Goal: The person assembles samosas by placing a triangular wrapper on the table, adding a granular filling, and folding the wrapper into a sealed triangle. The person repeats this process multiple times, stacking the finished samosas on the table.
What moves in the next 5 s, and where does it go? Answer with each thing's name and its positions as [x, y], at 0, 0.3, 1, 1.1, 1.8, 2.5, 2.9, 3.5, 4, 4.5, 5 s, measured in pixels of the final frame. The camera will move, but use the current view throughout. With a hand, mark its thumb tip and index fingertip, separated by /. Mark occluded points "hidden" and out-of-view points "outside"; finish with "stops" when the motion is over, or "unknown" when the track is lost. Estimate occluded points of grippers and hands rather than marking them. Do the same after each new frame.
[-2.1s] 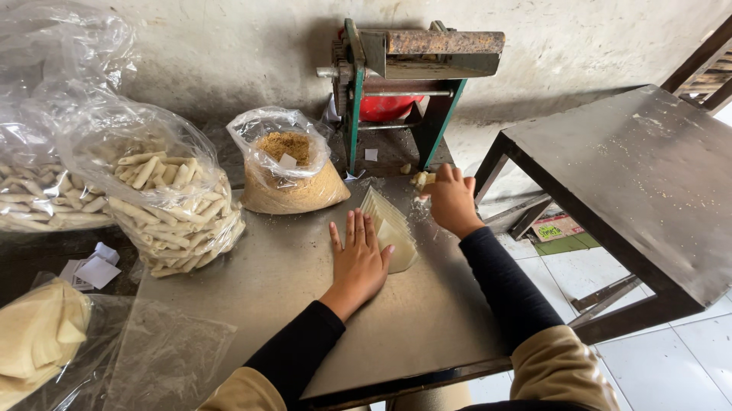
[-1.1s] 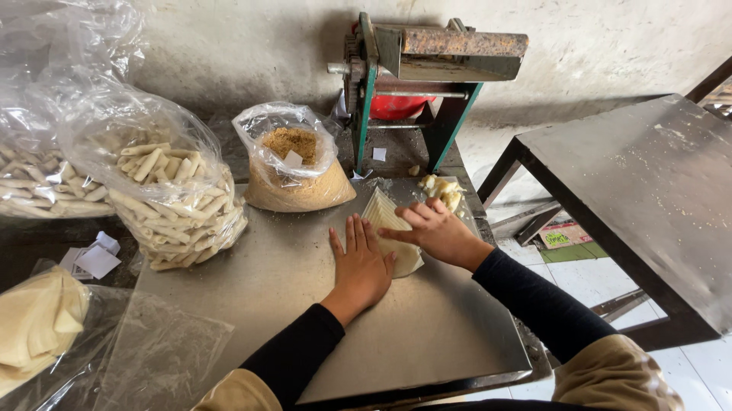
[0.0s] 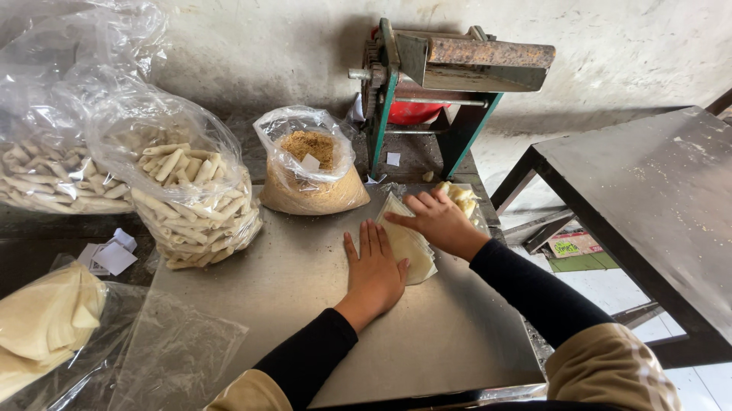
triangular pastry wrapper: [414, 252] [414, 252] [414, 252] [414, 252] [414, 252] [414, 252] [414, 252] [400, 246] [422, 202] [349, 288] [352, 284]
left hand: [405, 260]/[378, 227] [405, 260]/[378, 226] [405, 259]/[378, 226] [405, 259]/[377, 226] [405, 259]/[378, 226] [410, 257]/[379, 222] [389, 276]/[378, 259] [376, 266]/[381, 258] [384, 271]/[389, 266] [332, 250]/[331, 268] [334, 285]/[326, 273]
right hand: [417, 221]/[386, 214] [416, 197]/[390, 189] [454, 209]/[444, 201] [457, 210]/[439, 205] [421, 218]/[391, 211] [474, 220]/[440, 204] [504, 290]/[486, 267] [405, 273]/[397, 250] [438, 190]/[440, 169] [347, 260]/[344, 238] [314, 158]/[314, 143]

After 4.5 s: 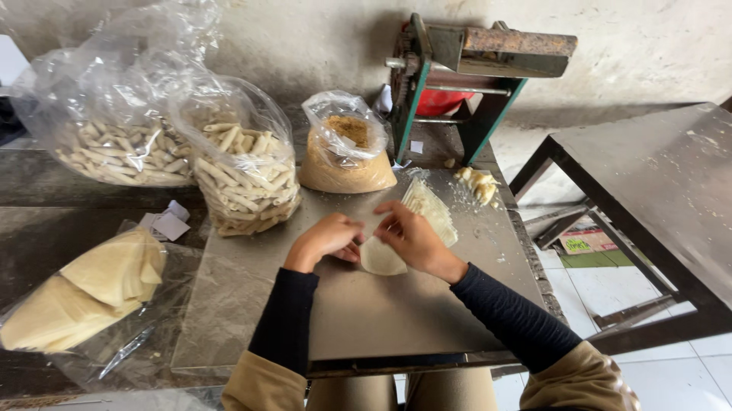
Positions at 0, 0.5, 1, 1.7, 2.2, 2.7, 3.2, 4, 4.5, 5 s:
small white paper scoop: [347, 143] hidden hidden hidden hidden hidden hidden hidden [347, 125] [381, 125]
left hand: [363, 223]/[361, 240] [365, 255]/[357, 245] [367, 255]/[358, 243] [367, 255]/[361, 244] [347, 190]/[329, 170] [345, 186]/[323, 171] [340, 186]/[326, 167] [341, 186]/[325, 164] [333, 185]/[321, 154] [359, 262]/[340, 250]
right hand: [381, 227]/[379, 208] [350, 138]/[351, 124] [353, 138]/[343, 134] [348, 140]/[336, 128] [335, 141]/[334, 127] [343, 130]/[337, 117] [342, 145]/[333, 131] [343, 142]/[334, 133] [347, 136]/[346, 120] [383, 122]/[388, 108]

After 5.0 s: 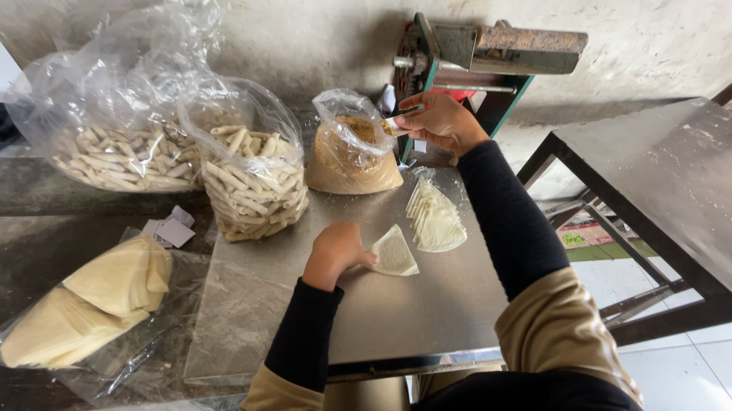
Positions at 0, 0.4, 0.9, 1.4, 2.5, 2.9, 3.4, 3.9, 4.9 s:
small white paper scoop: [393, 123] [401, 233] [390, 247] [417, 189] [341, 141] stops
left hand: [373, 262]/[352, 250] [370, 265]/[359, 259] [372, 265]/[358, 247] [371, 259]/[363, 252] [394, 265]/[384, 248] [392, 260]/[383, 246] [385, 285]/[382, 261] [392, 262]/[384, 251] [388, 259]/[376, 253]
right hand: [398, 120]/[400, 106] [405, 227]/[403, 209] [385, 250]/[381, 228] [427, 182]/[434, 166] [415, 264]/[423, 256] [402, 270]/[404, 254] [400, 275]/[395, 262] [400, 259]/[397, 256] [396, 256]/[403, 250]

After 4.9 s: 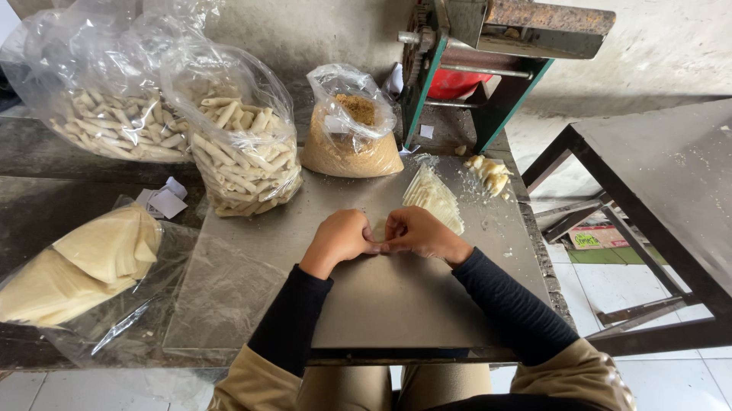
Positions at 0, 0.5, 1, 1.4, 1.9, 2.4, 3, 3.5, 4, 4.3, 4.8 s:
triangular pastry wrapper: [379, 236] [381, 232] [381, 240] [378, 238] [376, 233] [375, 231] [380, 198] [310, 155] [217, 99] stops
triangular pastry wrapper: [441, 211] [441, 211] [441, 211] [441, 211] [441, 211] [441, 211] [441, 211] [441, 211] [433, 227] [440, 209] [459, 180]
left hand: [376, 250]/[364, 243] [382, 243]/[371, 242] [381, 252]/[371, 243] [384, 240]/[371, 236] [379, 233]/[373, 231] [374, 228]/[357, 219] [382, 203]/[373, 201] [290, 110]/[258, 86] [418, 234]/[414, 223] [414, 226]/[425, 212] [411, 231]/[420, 225]
right hand: [384, 248]/[392, 242] [389, 244]/[394, 240] [390, 248]/[391, 240] [387, 243]/[390, 236] [387, 236]/[389, 231] [384, 227]/[393, 213] [417, 195]/[412, 185] [429, 241]/[430, 223] [427, 221]/[429, 220] [441, 200]/[439, 198] [474, 166]/[474, 162]

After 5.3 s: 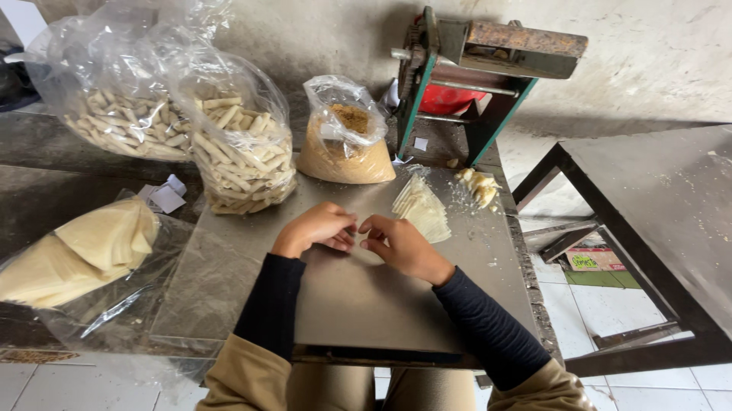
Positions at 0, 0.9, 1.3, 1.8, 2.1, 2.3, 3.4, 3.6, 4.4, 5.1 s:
triangular pastry wrapper: [364, 250] [371, 242] [369, 242] [365, 242] [365, 242] [363, 242] [367, 242] [368, 243] [369, 240] [375, 241]
small white paper scoop: [333, 131] hidden hidden hidden hidden hidden [373, 230] [369, 232] [395, 183] hidden
left hand: [356, 217]/[353, 231] [358, 252]/[356, 230] [355, 245]/[355, 230] [353, 245]/[352, 231] [352, 244]/[351, 231] [352, 246]/[351, 230] [347, 250]/[347, 233] [346, 251]/[348, 232] [355, 241]/[351, 229] [372, 247]/[364, 229]
right hand: [369, 238]/[366, 227] [345, 129]/[340, 131] [342, 114]/[342, 110] [340, 114]/[337, 111] [333, 123]/[332, 119] [340, 124]/[338, 120] [380, 228]/[380, 225] [374, 226]/[373, 223] [416, 175]/[412, 172] [395, 244]/[403, 237]

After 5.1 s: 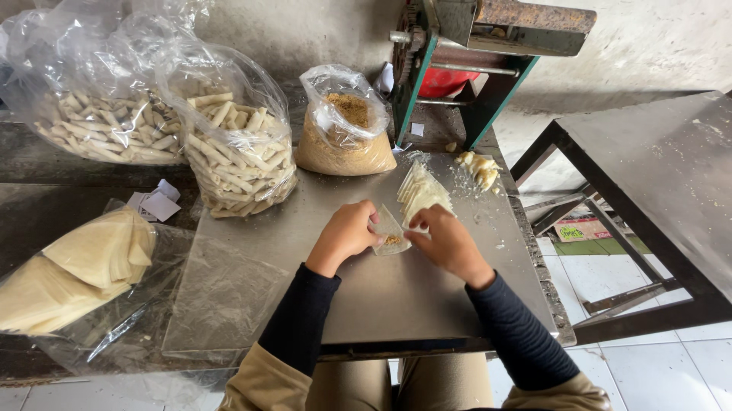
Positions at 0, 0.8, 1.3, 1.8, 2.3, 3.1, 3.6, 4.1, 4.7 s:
triangular pastry wrapper: [389, 234] [384, 229] [384, 229] [383, 226] [382, 223] [384, 223] [383, 221] stops
left hand: [382, 239]/[372, 221] [376, 239]/[371, 224] [378, 241]/[372, 225] [378, 250]/[372, 229] [376, 238]/[370, 227] [373, 237]/[367, 240] [379, 236]/[372, 232] [377, 226]/[367, 223] [379, 219]/[369, 219]
right hand: [407, 234]/[414, 226] [387, 248]/[388, 234] [390, 248]/[389, 226] [389, 248]/[381, 237] [384, 242]/[381, 236] [384, 242]/[386, 238] [387, 233]/[390, 230] [383, 225]/[390, 219] [387, 219]/[392, 215]

